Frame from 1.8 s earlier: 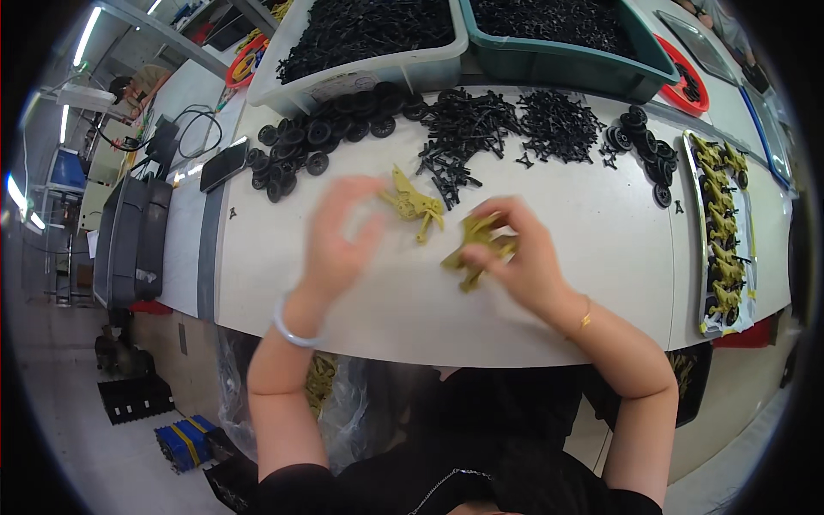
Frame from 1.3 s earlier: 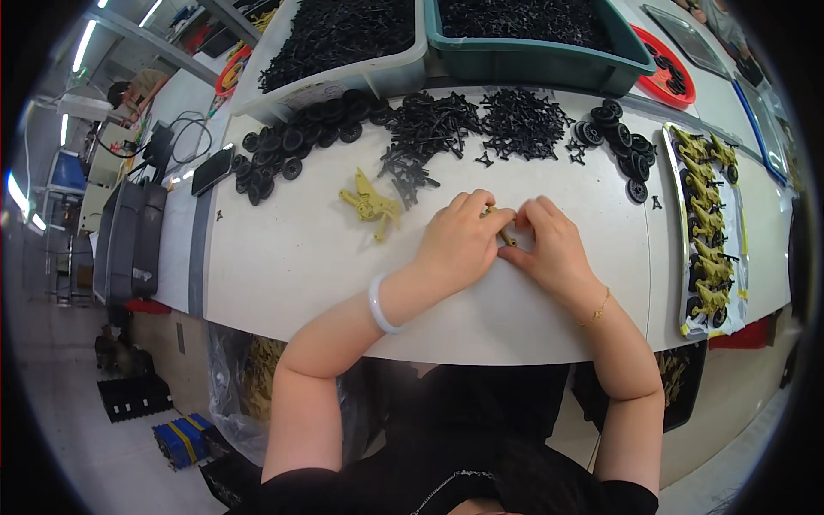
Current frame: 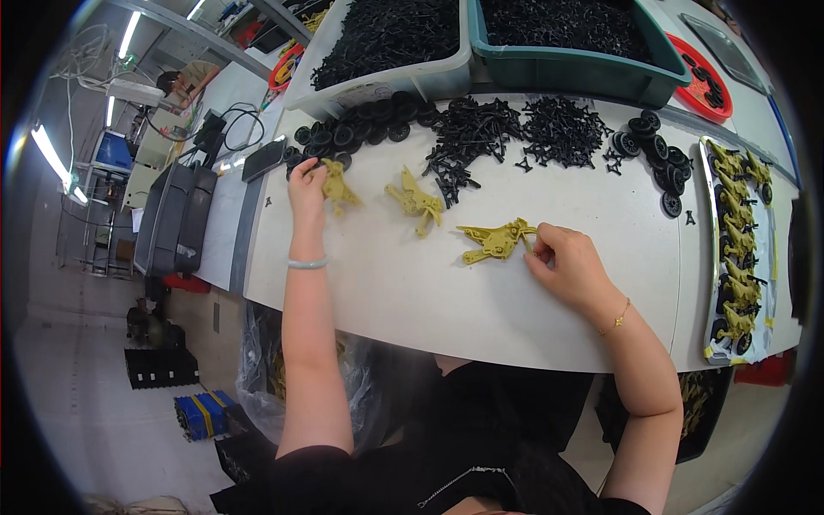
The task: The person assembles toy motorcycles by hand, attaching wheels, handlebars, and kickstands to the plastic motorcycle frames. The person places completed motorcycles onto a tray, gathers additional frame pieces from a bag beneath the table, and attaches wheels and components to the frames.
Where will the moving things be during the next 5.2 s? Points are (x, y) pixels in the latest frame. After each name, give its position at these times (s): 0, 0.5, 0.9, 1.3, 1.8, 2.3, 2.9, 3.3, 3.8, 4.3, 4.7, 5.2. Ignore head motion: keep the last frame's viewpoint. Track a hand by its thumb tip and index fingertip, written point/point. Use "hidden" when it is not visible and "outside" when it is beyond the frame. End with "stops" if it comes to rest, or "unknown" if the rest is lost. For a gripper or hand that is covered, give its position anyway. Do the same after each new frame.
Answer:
yellow motorcycle frame half: (336, 187) (311, 223) stops
yellow motorcycle frame half: (417, 203) (417, 203) (416, 207) (596, 245) (605, 288) (617, 265) stops
yellow motorcycle frame half: (411, 194) (411, 194) (424, 200) (601, 234) (591, 197) (330, 255) (329, 247) stops
black toy wheel: hidden hidden hidden hidden hidden hidden (346, 161) (377, 204) (464, 257) (464, 257) (464, 259) (461, 263)
black toy wheel: hidden hidden hidden hidden hidden hidden hidden (663, 160) (533, 260) (529, 260) (531, 261) (527, 270)
left hand: (321, 168)/(315, 162) (403, 222)/(424, 216) (413, 209)/(423, 203) (594, 228)/(599, 221) (571, 170)/(575, 166) (314, 241)/(312, 242) (352, 172)/(345, 158) (387, 218)/(380, 198) (470, 278)/(470, 250) (469, 280)/(470, 252) (468, 279)/(471, 253) (403, 220)/(394, 199)
right hand: (532, 261)/(543, 255) (527, 261)/(544, 256) (526, 250)/(540, 240) (607, 226)/(629, 217) (629, 278)/(641, 283) (647, 269)/(653, 278) (658, 167)/(666, 149) (656, 163)/(667, 143) (534, 279)/(538, 246) (530, 281)/(533, 248) (528, 282)/(535, 246) (530, 285)/(546, 244)

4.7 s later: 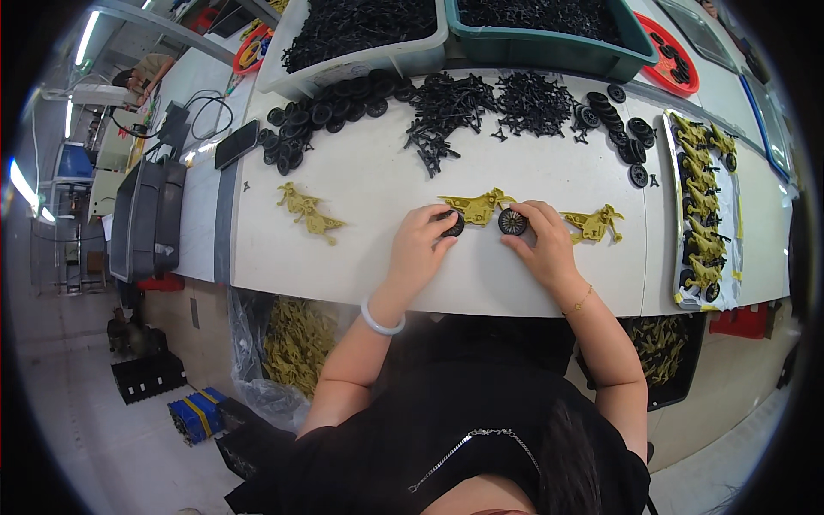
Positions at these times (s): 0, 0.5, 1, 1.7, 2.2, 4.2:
black toy wheel: hidden hidden (286, 164) (564, 239) (568, 242) (565, 234)
black toy wheel: hidden hidden hidden (605, 148) (617, 241) (619, 249)
left hand: (452, 241)/(453, 218) (385, 192)/(376, 172) (295, 172)/(280, 161) (562, 259)/(573, 234) (566, 260)/(577, 233) (556, 256)/(560, 238)
right hand: (508, 241)/(512, 208) (510, 244)/(523, 206) (595, 137)/(600, 121) (600, 164)/(606, 147) (605, 259)/(609, 235) (605, 257)/(616, 239)

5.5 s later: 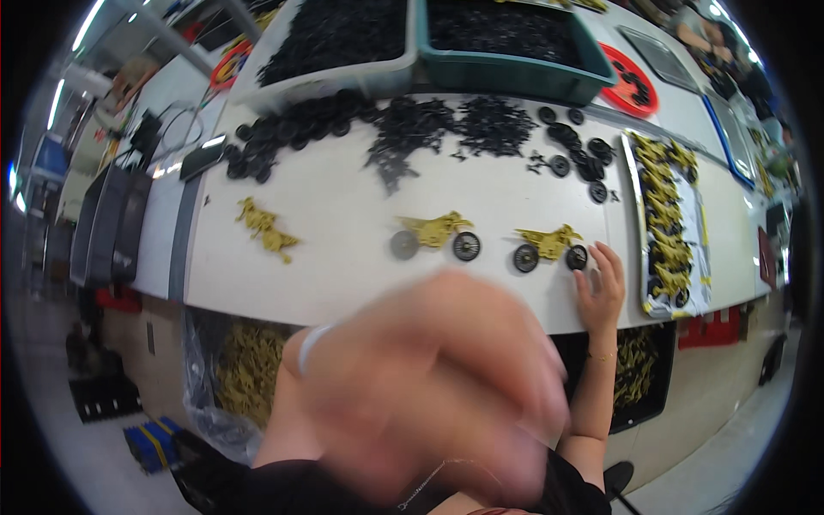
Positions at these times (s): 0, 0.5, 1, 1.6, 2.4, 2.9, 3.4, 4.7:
yellow motorcycle frame half: (434, 230) (434, 230) (434, 230) (443, 232) (445, 230) (445, 234) (443, 238) (406, 232)
black toy wheel: (404, 243) (404, 243) hidden hidden hidden hidden hidden (382, 236)
black toy wheel: (466, 246) (466, 246) (466, 246) (470, 247) (470, 245) (466, 243) (469, 236) (431, 250)
black toy handlebar: hidden hidden hidden (451, 212) (448, 209) (442, 213) (437, 215) (418, 210)
black toy handlebar: hidden hidden hidden (420, 177) (420, 177) (420, 177) (420, 177) (448, 178)
small black kickstand: hidden hidden hidden (455, 156) (458, 156) (461, 243) (457, 260) (402, 256)
left hand: (469, 436)/(492, 429) outside (416, 267)/(416, 249) (433, 254)/(434, 240) (434, 257)/(438, 237) (430, 259)/(435, 244) (435, 265)/(433, 250) (400, 243)/(409, 226)
right hand: (577, 273)/(590, 248) (476, 203)/(464, 192) (407, 171)/(403, 163) (456, 209)/(454, 209) (467, 159)/(458, 150) (469, 243)/(461, 226) (462, 268)/(462, 264) (455, 184)/(445, 165)

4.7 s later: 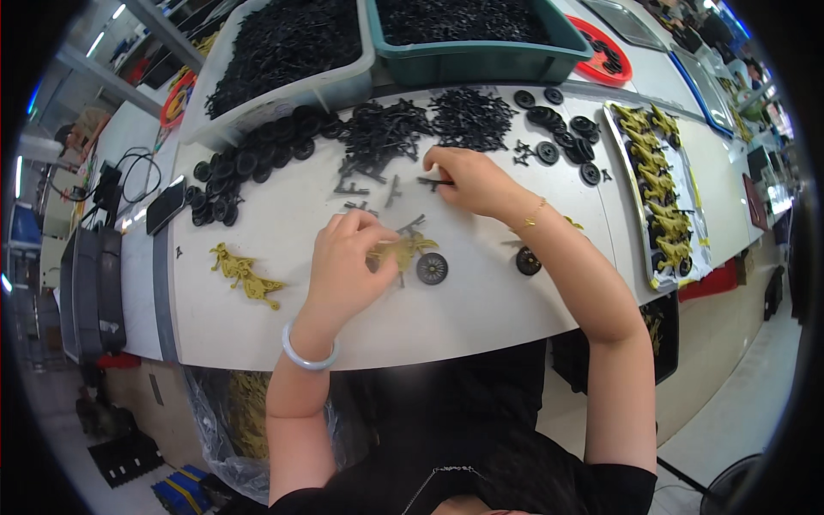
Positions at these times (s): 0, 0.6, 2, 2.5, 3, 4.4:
yellow motorcycle frame half: (564, 227) (563, 233) (527, 248) (524, 249) (521, 242) (519, 238)
black toy wheel: hidden (581, 251) (552, 264) (550, 266) (546, 259) (544, 250)
black toy handlebar: (435, 183) (568, 196) (530, 227) (527, 229) (526, 221) (519, 218)
left hand: (396, 266)/(403, 246) (540, 267)/(551, 244) (516, 271)/(523, 262) (515, 271)/(522, 263) (513, 268)/(518, 262) (514, 273)/(522, 256)
right hand: (444, 188)/(430, 169) (575, 202)/(566, 191) (533, 237)/(527, 231) (531, 236)/(528, 231) (533, 203)/(532, 199) (579, 247)/(586, 242)

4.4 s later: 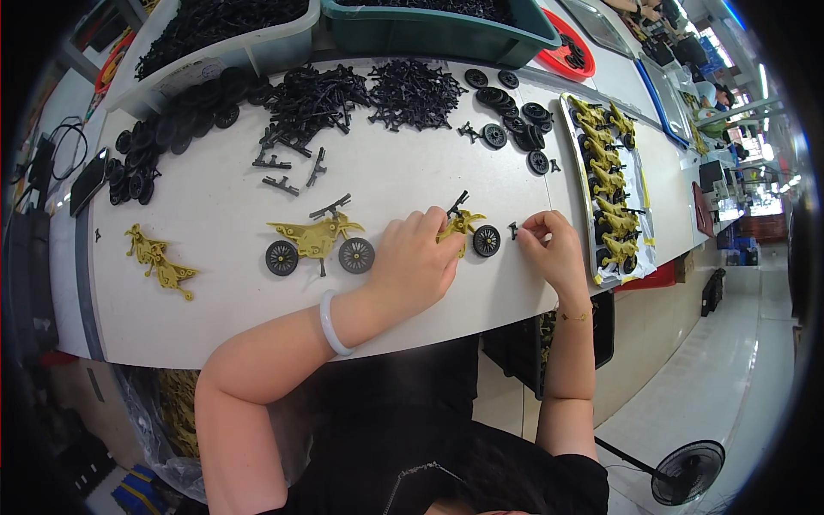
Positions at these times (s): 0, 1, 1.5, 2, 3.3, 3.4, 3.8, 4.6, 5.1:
yellow motorcycle frame half: (457, 227) (454, 228) (455, 230) (454, 225) (465, 242) (468, 244) (454, 244) (451, 248) (443, 252)
yellow motorcycle frame half: (173, 274) (173, 274) (173, 274) (173, 274) (166, 265) (180, 265) (240, 304) (273, 320) (467, 252)
black toy wheel: hidden hidden hidden hidden (435, 257) (432, 258) (419, 257) (414, 265) (412, 262)
black toy wheel: (485, 241) (484, 238) (485, 237) (484, 242) (501, 267) (500, 270) (492, 272) (487, 275) (485, 274)
black toy handlebar: (457, 203) (454, 206) (452, 206) (456, 203) (489, 219) (489, 220) (480, 220) stops
small black kickstand: (515, 230) (465, 261) (463, 262) (458, 260) (471, 276) (466, 279) (457, 278) (452, 281) (449, 283)
left hand: (448, 263)/(458, 245) (454, 261)/(455, 251) (449, 258)/(458, 243) (448, 254)/(456, 242) (186, 271)/(157, 264) (185, 279)/(161, 264) (243, 323)/(218, 285) (264, 341)/(251, 306) (444, 269)/(457, 236)
right hand: (519, 237)/(527, 233) (471, 269)/(471, 267) (467, 269)/(472, 272) (491, 279)/(504, 250) (517, 245)/(490, 222) (516, 249)/(490, 224) (508, 249)/(480, 221) (503, 248)/(472, 224) (503, 245)/(465, 225)

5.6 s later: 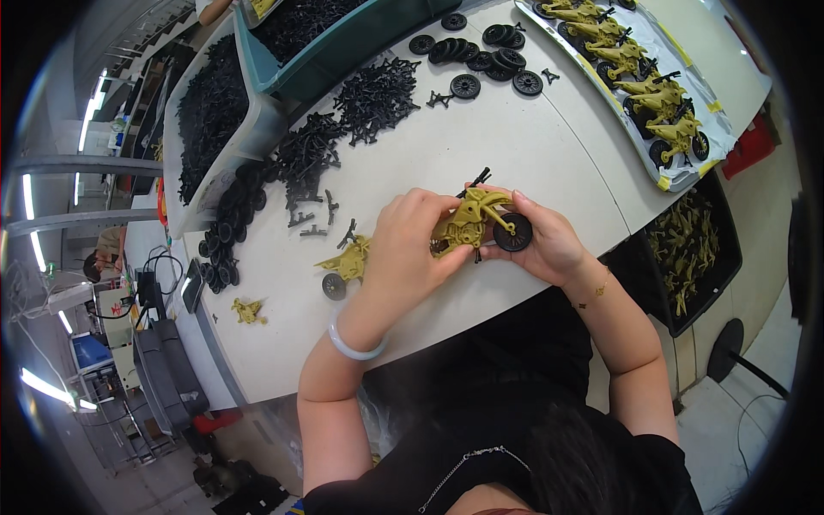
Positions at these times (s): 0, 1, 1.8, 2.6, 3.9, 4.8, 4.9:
yellow motorcycle frame half: (463, 227) (466, 234) (459, 234) (460, 231) (476, 241) (502, 234) (495, 240)
yellow motorcycle frame half: (465, 221) (467, 232) (461, 232) (462, 229) (478, 240) (504, 235) (498, 242)
black toy wheel: (438, 247) (444, 276) (464, 283) (470, 285) (466, 287) (483, 276) (476, 281)
black toy wheel: (512, 232) (512, 242) (498, 202) (498, 203) (522, 230) (548, 218) (544, 227)
black toy handlebar: (475, 183) (460, 206) (441, 206) (438, 214) (461, 226) (494, 200) (487, 209)
small black kickstand: (478, 255) (483, 271) (495, 243) (495, 247) (504, 269) (525, 261) (517, 266)
left hand: (459, 245)/(453, 210) (467, 253)/(452, 199) (465, 228)/(469, 206) (477, 239)/(472, 204) (493, 265)/(478, 228) (494, 254)/(495, 240) (486, 266)/(478, 254)
right hand: (514, 190)/(470, 192) (507, 199)/(467, 206) (492, 248)/(501, 238) (497, 252)/(497, 243) (503, 241)/(503, 233) (534, 228)/(529, 220) (528, 237)/(522, 226)

